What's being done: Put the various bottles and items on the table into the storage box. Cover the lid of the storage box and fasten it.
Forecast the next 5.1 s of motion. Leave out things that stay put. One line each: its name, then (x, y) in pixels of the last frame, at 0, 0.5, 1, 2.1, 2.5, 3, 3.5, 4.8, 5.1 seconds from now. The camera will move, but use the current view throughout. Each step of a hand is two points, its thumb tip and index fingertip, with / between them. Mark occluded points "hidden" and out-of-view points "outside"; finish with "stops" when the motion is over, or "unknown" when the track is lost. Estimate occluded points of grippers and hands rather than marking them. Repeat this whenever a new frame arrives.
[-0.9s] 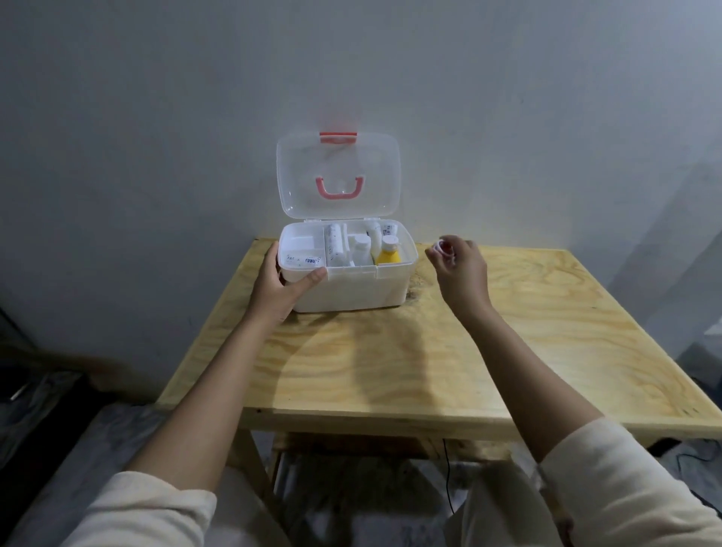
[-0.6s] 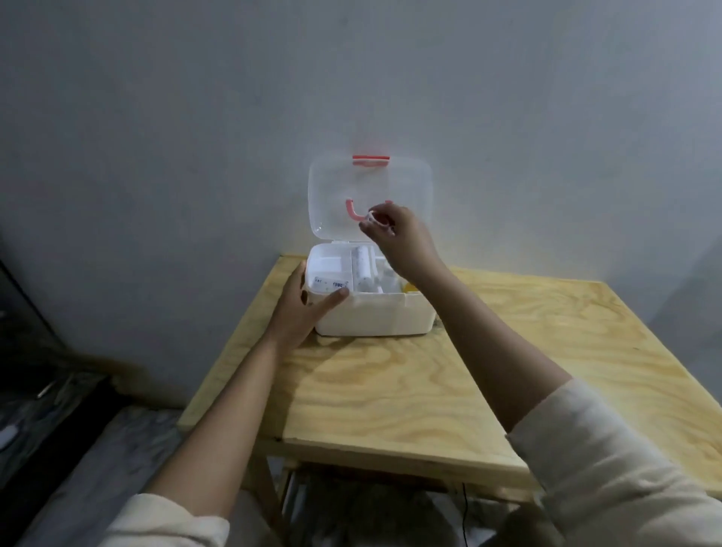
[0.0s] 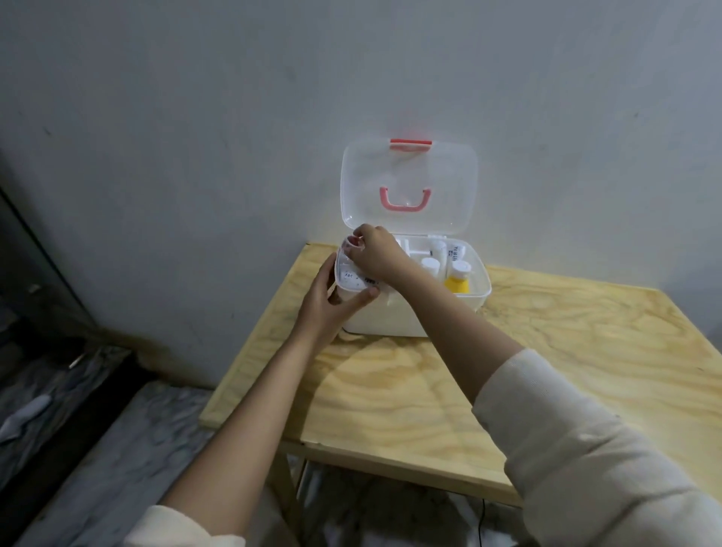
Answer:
red and white tape roll: (353, 242) (370, 248) stops
red and white tape roll: (390, 235) (366, 246) (369, 246) (355, 249) (357, 249) (394, 257) stops
clear box lid with red handle and latch: (408, 187) (408, 187) (408, 187) (408, 187) (408, 187) (408, 187) (416, 187) (440, 251) (441, 252)
left hand: (371, 292)/(352, 255) (372, 290)/(352, 254) (372, 289)/(350, 252) (378, 289)/(350, 250) (372, 288)/(352, 251) (378, 283)/(360, 251) (376, 281)/(357, 249) (418, 294)/(391, 252) (405, 259)/(386, 244)
right hand: (348, 242)/(356, 235) (361, 249)/(364, 238) (359, 249)/(367, 245) (351, 244)/(355, 243) (352, 244)/(355, 241) (409, 185)/(402, 178) (484, 187)/(468, 196) (526, 266)/(506, 258) (495, 252)/(496, 236)

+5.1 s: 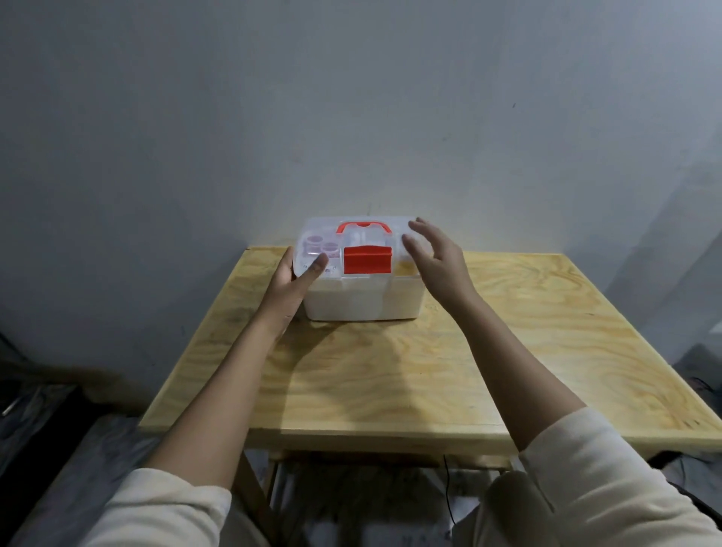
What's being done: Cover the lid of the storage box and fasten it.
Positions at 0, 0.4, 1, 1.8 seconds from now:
clear box lid with red handle and latch: (363, 240) (361, 242) (362, 244) (397, 234)
white first aid storage box: (363, 291) (363, 291) (363, 291) (393, 288)
left hand: (325, 248)/(314, 239) (321, 248)/(303, 239) (323, 251)/(303, 242) (364, 240)/(345, 229)
right hand: (404, 233)/(407, 220) (391, 249)/(395, 234) (376, 284)/(396, 240) (416, 268)/(456, 227)

